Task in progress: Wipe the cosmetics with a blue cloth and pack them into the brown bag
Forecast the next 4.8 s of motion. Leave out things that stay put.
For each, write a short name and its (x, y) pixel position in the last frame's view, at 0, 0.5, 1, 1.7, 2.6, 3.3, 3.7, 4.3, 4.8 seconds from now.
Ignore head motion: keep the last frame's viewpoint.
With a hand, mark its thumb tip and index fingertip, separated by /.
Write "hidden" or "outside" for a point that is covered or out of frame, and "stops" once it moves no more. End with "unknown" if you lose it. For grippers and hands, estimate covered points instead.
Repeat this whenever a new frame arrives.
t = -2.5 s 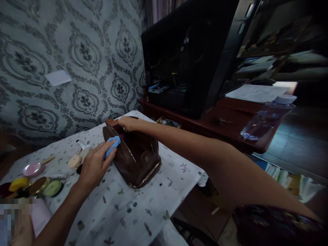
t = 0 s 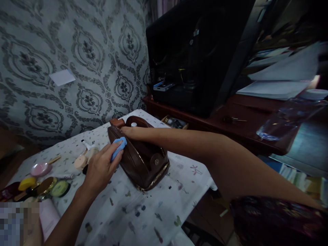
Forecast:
blue cloth: (119, 146) (118, 147) (118, 146) (117, 147) (117, 147) (116, 150) (106, 160) (99, 203) (71, 241)
left hand: (122, 151)/(123, 143) (120, 153)/(121, 143) (120, 153)/(120, 143) (120, 154)/(120, 143) (120, 154)/(120, 143) (119, 157)/(119, 146) (108, 166)/(109, 156) (97, 220)/(101, 200) outside

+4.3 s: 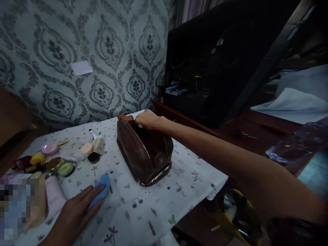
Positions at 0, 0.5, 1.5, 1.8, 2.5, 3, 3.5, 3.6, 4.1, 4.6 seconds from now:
blue cloth: (101, 188) (73, 216) (91, 183) stops
navy jar with peach lid: (87, 150) (87, 150) (87, 151) (87, 151) (85, 155) (81, 156) (84, 156) stops
left hand: (99, 202)/(104, 186) (69, 234)/(78, 222) (92, 184)/(92, 183) stops
right hand: (140, 124)/(139, 125) (121, 130)/(123, 133) (88, 155)/(91, 145) (87, 155)/(92, 147) (82, 158)/(84, 150) (77, 161)/(81, 151) (79, 142)/(86, 134) (80, 145)/(85, 136) (57, 151)/(54, 146) (41, 152)/(48, 152)

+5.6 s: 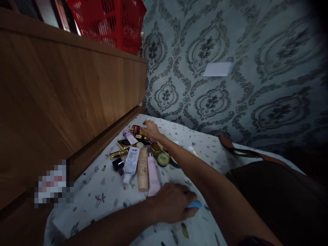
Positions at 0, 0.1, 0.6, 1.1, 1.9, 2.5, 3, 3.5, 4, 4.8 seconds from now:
blue cloth: (195, 204) (194, 204) (194, 204) (193, 205) (192, 207) (178, 173) (175, 168) (167, 163) (183, 168) (184, 179)
red jar with gold lid: (135, 129) (135, 128) (143, 123) (166, 132) (183, 164) (183, 175) (181, 171) (177, 167) stops
navy jar with peach lid: (174, 162) (174, 162) (174, 162) (174, 162) (174, 162) (174, 162) (174, 162) (182, 154) (192, 152) (197, 180)
left hand: (199, 212)/(193, 202) (198, 212)/(192, 202) (197, 212)/(193, 201) (196, 210)/(191, 203) (195, 210)/(191, 206) (180, 180)/(181, 167) (176, 177)/(177, 163) (162, 172)/(168, 160) (174, 183)/(186, 180) (182, 193)/(188, 192)
right hand: (142, 128)/(143, 125) (135, 130)/(137, 126) (138, 124)/(142, 121) (160, 133)/(164, 129) (175, 167)/(181, 156) (176, 178)/(178, 162) (175, 178)/(187, 158) (181, 158)/(180, 150) (194, 150)/(198, 145) (207, 176)/(204, 174)

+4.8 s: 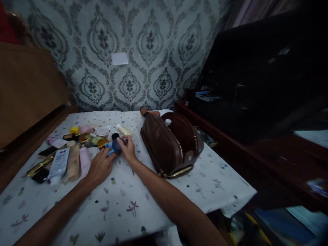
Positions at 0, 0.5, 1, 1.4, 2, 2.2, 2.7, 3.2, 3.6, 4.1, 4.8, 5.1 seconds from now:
blue cloth: (110, 148) (113, 144) (114, 148) (114, 148) (113, 149) (112, 149) (105, 149) (81, 140) (83, 138) (84, 138) (86, 147) (92, 153)
navy jar with peach lid: (118, 144) (117, 146) (119, 149) (121, 150) (120, 149) (119, 149) (117, 151) (119, 141) stops
round gold tin: (86, 139) (86, 139) (86, 139) (86, 139) (86, 139) (86, 139) (86, 139) (87, 140) (87, 140) (88, 140) (95, 146) (100, 153)
left hand: (110, 158)/(116, 155) (117, 150)/(117, 141) (122, 156)/(117, 142) (123, 155)/(117, 143) (120, 156)/(116, 142) (119, 157)/(115, 143) (101, 161)/(106, 155) (82, 143)/(82, 139) (91, 141)/(85, 134) (89, 144)/(84, 135) (91, 151)/(89, 139) (99, 157)/(97, 145)
right hand: (118, 138)/(121, 138) (115, 140)/(115, 136) (146, 141)/(141, 130) (158, 152)/(151, 146) (165, 151)/(159, 155) (163, 151)/(157, 150) (121, 161)/(117, 150) (120, 147)/(117, 135) (118, 147)/(120, 139) (117, 149)/(114, 140) (115, 152)/(112, 142) (108, 158)/(108, 145)

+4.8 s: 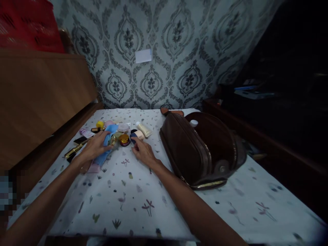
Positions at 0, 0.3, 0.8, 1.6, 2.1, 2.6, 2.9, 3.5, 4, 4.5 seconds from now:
blue cloth: (107, 140) (112, 146) (109, 138) (107, 120) (116, 119) (118, 131) (118, 133) (120, 135) (119, 136) (122, 142)
red jar with gold lid: (125, 139) (125, 139) (125, 139) (125, 139) (125, 139) (124, 144) (124, 147) (127, 149) stops
round gold tin: (115, 140) (118, 148) (113, 143) (107, 140) stops
left hand: (111, 145)/(110, 134) (118, 151)/(116, 140) (112, 144)/(111, 136) (110, 124)/(108, 122) (113, 124)/(116, 121) (128, 144)/(130, 141) (123, 140)/(127, 138) (124, 147)/(129, 140) (120, 149)/(124, 137) (117, 148)/(123, 141)
right hand: (132, 149)/(130, 139) (126, 154)/(126, 141) (135, 146)/(133, 134) (136, 145)/(134, 134) (136, 145)/(134, 134) (136, 145)/(134, 133) (136, 145)/(134, 134) (127, 153)/(125, 142) (125, 153)/(125, 142) (122, 154)/(124, 147)

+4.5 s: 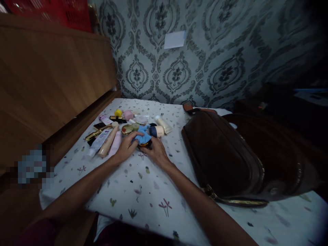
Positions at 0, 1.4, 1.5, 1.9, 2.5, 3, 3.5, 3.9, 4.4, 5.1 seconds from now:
blue cloth: (143, 135) (138, 141) (137, 142) (140, 147) (139, 144) (136, 142) (138, 139) (136, 142) (134, 147) (138, 142)
left hand: (138, 140)/(145, 135) (145, 144)/(138, 144) (144, 144)/(137, 146) (145, 149)/(141, 150) (143, 143)/(143, 142) (140, 137)/(139, 139) (146, 146)/(142, 138) (141, 139)/(137, 143) (136, 134)/(138, 142) (144, 147)/(143, 134)
right hand: (141, 147)/(144, 140) (143, 146)/(146, 139) (143, 146)/(146, 139) (145, 148)/(145, 140) (143, 150)/(142, 141) (142, 145)/(147, 136) (146, 138)/(146, 135) (144, 143)/(143, 139) (145, 142)/(144, 139) (148, 139)/(146, 138)

